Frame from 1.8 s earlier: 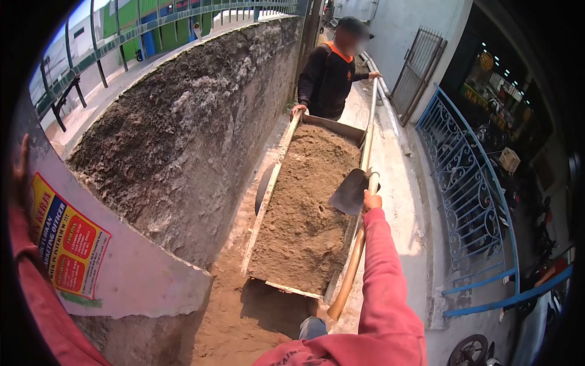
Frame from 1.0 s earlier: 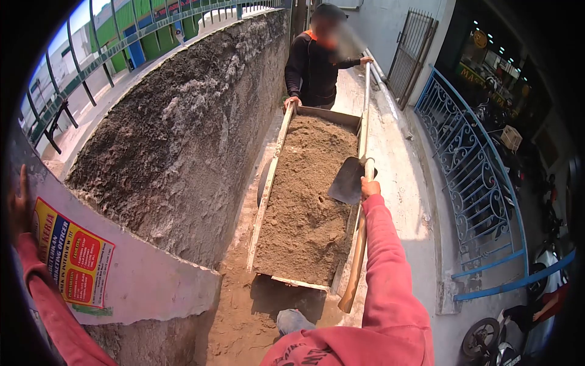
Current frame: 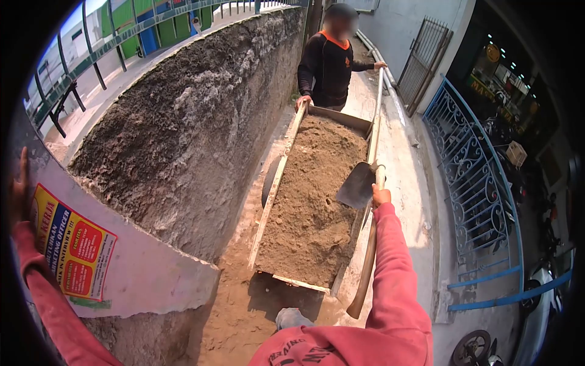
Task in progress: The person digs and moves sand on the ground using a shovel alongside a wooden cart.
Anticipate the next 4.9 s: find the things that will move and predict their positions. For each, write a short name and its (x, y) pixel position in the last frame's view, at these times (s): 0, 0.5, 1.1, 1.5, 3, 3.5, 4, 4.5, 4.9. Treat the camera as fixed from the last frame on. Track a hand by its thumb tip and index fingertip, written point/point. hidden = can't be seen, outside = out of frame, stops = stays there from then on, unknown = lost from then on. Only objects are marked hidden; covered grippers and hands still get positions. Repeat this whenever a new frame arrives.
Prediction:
wooden-handled hoe (shovel): (373, 231) (371, 235) (385, 242) (348, 261) (225, 326) (222, 319) (210, 347) (244, 361) outside
right hand: (372, 184)/(374, 194) (374, 186)/(374, 198) (379, 198)/(381, 209) (362, 218)/(360, 227) (221, 313)/(226, 318) (221, 306)/(225, 307) (210, 337)/(211, 339) (252, 345)/(250, 344) (310, 348)/(310, 348)

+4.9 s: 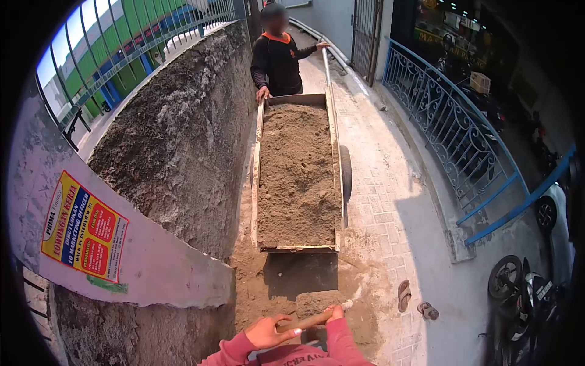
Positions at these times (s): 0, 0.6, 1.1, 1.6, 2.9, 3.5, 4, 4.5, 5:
wooden-handled hoe (shovel): (315, 319) (330, 164) (271, 85) (316, 111) (326, 325) (274, 351) outside outside (270, 339)
left hand: (298, 332)/(289, 322) (306, 92)/(306, 101) (230, 97)/(229, 94) (291, 172)/(285, 166) outside outside outside outside outside/(245, 356)
right hand: (331, 305)/(331, 305) (350, 199)/(349, 197) (298, 73)/(300, 74) (311, 95)/(314, 97) (320, 298)/(321, 302) (259, 330)/(264, 332) (261, 365)/outside outside (278, 318)/(279, 318)

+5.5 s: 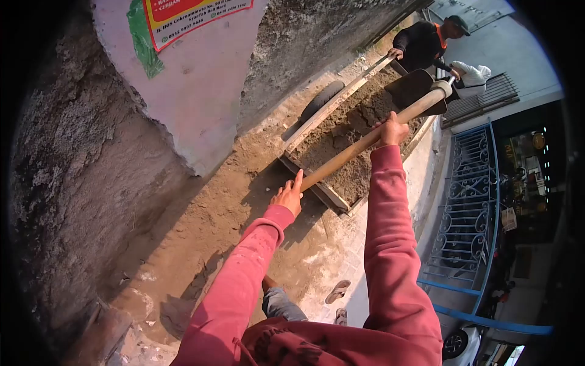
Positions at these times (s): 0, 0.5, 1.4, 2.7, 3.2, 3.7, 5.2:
wooden-handled hoe (shovel): (384, 130) (281, 222) (184, 293) (356, 200) (204, 281) (206, 308) (411, 197)
left hand: (299, 198)/(296, 172) (251, 288)/(240, 290) (179, 312)/(173, 308) (305, 262)/(297, 254) (199, 317)/(194, 317) (203, 330)/(196, 322) (330, 227)/(322, 215)
right hand: (389, 111)/(390, 116) (284, 200)/(283, 203) (187, 276)/(189, 278) (362, 175)/(363, 180) (207, 264)/(209, 268) (208, 293)/(210, 293) (421, 185)/(418, 189)

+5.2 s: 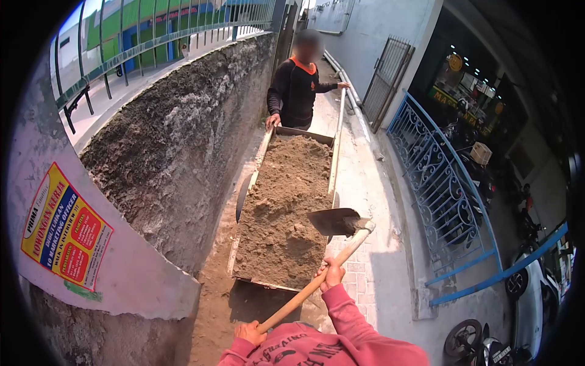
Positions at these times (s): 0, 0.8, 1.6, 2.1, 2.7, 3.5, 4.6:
wooden-handled hoe (shovel): (325, 273) (354, 336) outside outside outside outside (281, 279)
left hand: (267, 334)/(258, 327) outside outside outside outside outside (270, 269)/(266, 273)
right hand: (327, 258)/(328, 262) (356, 318)/(356, 320) outside outside outside outside (297, 283)/(293, 284)

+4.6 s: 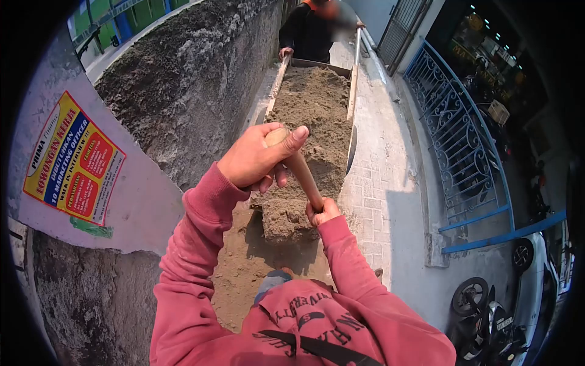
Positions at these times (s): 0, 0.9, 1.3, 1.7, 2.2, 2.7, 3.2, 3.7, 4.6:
wooden-handled hoe (shovel): (306, 183) (310, 25) (302, 81) (305, 83) (312, 73) (315, 74) (314, 86) (310, 96) (260, 238)
left hand: (304, 132)/(297, 151) outside/(298, 3) (273, 108)/(275, 98) (280, 111)/(274, 111) (278, 102)/(275, 101) (281, 107)/(276, 107) (284, 126)/(279, 127) (271, 142)/(266, 143) (240, 324)/(235, 327)
right hand: (319, 200)/(314, 201) (324, 38)/(324, 38) (309, 72)/(310, 75) (304, 82)/(303, 85) (310, 69)/(310, 72) (309, 71)/(310, 74) (307, 84)/(308, 87) (299, 93)/(299, 96) (246, 246)/(247, 249)

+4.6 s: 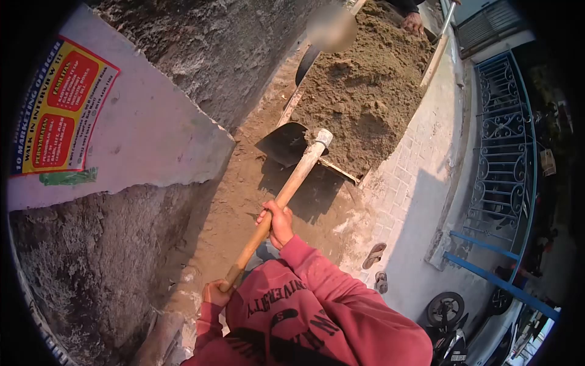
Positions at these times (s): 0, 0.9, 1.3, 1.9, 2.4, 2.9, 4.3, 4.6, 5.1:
wooden-handled hoe (shovel): (285, 194) (234, 228) (235, 246) (273, 262) (398, 155) (460, 4) (334, 234) (288, 256) (278, 274)
left hand: (235, 287)/(229, 288) (231, 262)/(227, 263) (230, 276)/(225, 271) (264, 295)/(257, 282) (485, 148)/(462, 131) unknown
right hand: (266, 204)/(266, 207) (236, 216)/(240, 218) (238, 234)/(240, 238) (284, 236)/(283, 236) (390, 151)/(387, 148) (452, 20)/(452, 21) (347, 217)/(341, 227) (298, 241)/(298, 248) (289, 264)/(288, 266)

